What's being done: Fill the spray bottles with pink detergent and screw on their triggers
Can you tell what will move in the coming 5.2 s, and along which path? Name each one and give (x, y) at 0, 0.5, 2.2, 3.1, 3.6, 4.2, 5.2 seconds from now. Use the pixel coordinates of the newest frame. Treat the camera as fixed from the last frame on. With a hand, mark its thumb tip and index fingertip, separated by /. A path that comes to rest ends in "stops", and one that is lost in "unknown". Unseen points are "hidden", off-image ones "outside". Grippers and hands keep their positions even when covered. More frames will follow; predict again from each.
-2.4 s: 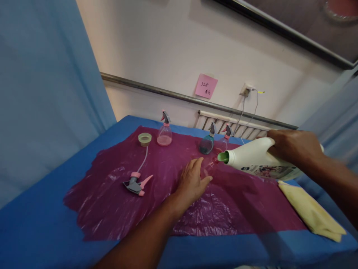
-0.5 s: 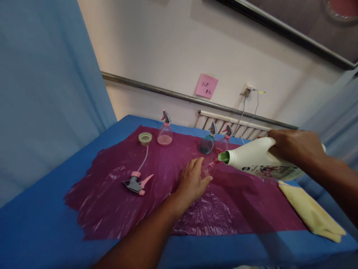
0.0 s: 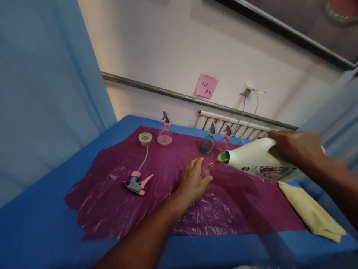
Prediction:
clear pink spray bottle: (208, 167) (208, 167) (205, 170) (201, 170) (201, 169) stops
pink and gray spray trigger: (136, 184) (136, 184) (136, 184) (132, 189) (215, 127) (230, 133) (218, 148)
left hand: (208, 177)/(205, 158) (208, 177)/(204, 158) (211, 179)/(200, 162) (208, 182)/(197, 161) unknown

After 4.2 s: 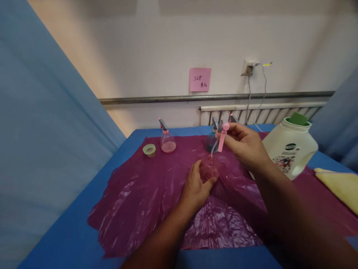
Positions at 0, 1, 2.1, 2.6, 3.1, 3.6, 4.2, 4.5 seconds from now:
pink and gray spray trigger: (222, 133) (215, 151) (215, 153) (214, 155) (213, 154) (211, 154) (209, 150) (209, 151)
right hand: (216, 136)/(219, 131) (212, 160)/(208, 154) (212, 161)/(209, 155) (211, 160)/(214, 155) (208, 158)/(211, 152) (213, 157)/(210, 155) (207, 156)/(217, 155) (207, 156)/(212, 152)

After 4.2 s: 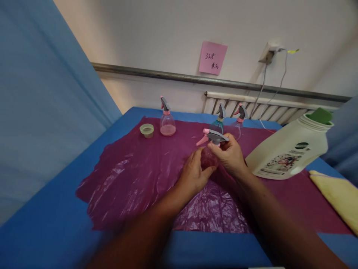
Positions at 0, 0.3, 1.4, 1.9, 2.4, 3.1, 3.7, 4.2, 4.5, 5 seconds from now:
pink and gray spray trigger: (213, 137) (213, 138) (214, 135) (212, 136) (208, 135) (206, 134) (202, 134) (201, 133) (200, 134) (197, 132)
right hand: (208, 144)/(218, 144) (209, 144)/(214, 141) (210, 145)/(217, 144) (214, 146)/(212, 142) (205, 144)/(215, 142) (213, 145)/(212, 141) (206, 142)/(215, 142) (212, 145)/(211, 139) (209, 146)/(212, 141) (204, 144)/(211, 138)

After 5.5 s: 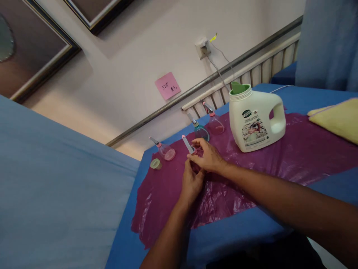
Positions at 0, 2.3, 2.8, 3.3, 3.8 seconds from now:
clear pink spray bottle: (195, 164) (181, 146) stops
pink and gray spray trigger: (187, 145) (171, 133) stops
teal spray bottle: (201, 134) (192, 138) (199, 162) (206, 162) (206, 162)
green and gray spray trigger: (192, 120) (186, 124) (188, 148) (191, 148) (196, 153)
left hand: (207, 166)/(197, 158) (205, 139)/(197, 135) (207, 165)/(195, 155) (211, 167)/(199, 156) (210, 168)/(200, 155)
right hand: (189, 156)/(192, 143) (195, 144)/(191, 140) (196, 153)/(193, 146) (195, 156)/(196, 152) (196, 158)/(195, 150)

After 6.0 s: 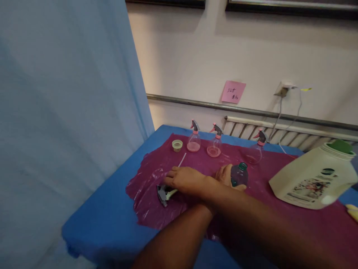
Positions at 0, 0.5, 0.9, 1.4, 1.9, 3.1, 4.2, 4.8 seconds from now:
white detergent jug: (314, 178) (314, 178) (314, 178) (298, 169) (306, 171) (303, 173) (308, 167) (309, 165)
teal spray bottle: (239, 176) (235, 170) (233, 167) (232, 167) (234, 167) (238, 172) stops
green and gray spray trigger: (165, 194) (168, 185) stops
left hand: (242, 188)/(234, 166) (243, 182)/(234, 162) (235, 176)/(228, 157) (237, 176)/(226, 158) (236, 177)/(228, 158) (240, 182)/(232, 161) stops
right hand: (170, 186)/(167, 187) (236, 188)/(229, 174) (343, 191)/(343, 184) (319, 170)/(316, 169) (327, 167)/(322, 164) (312, 155)/(316, 156) (319, 151)/(323, 151) (319, 149)/(323, 149)

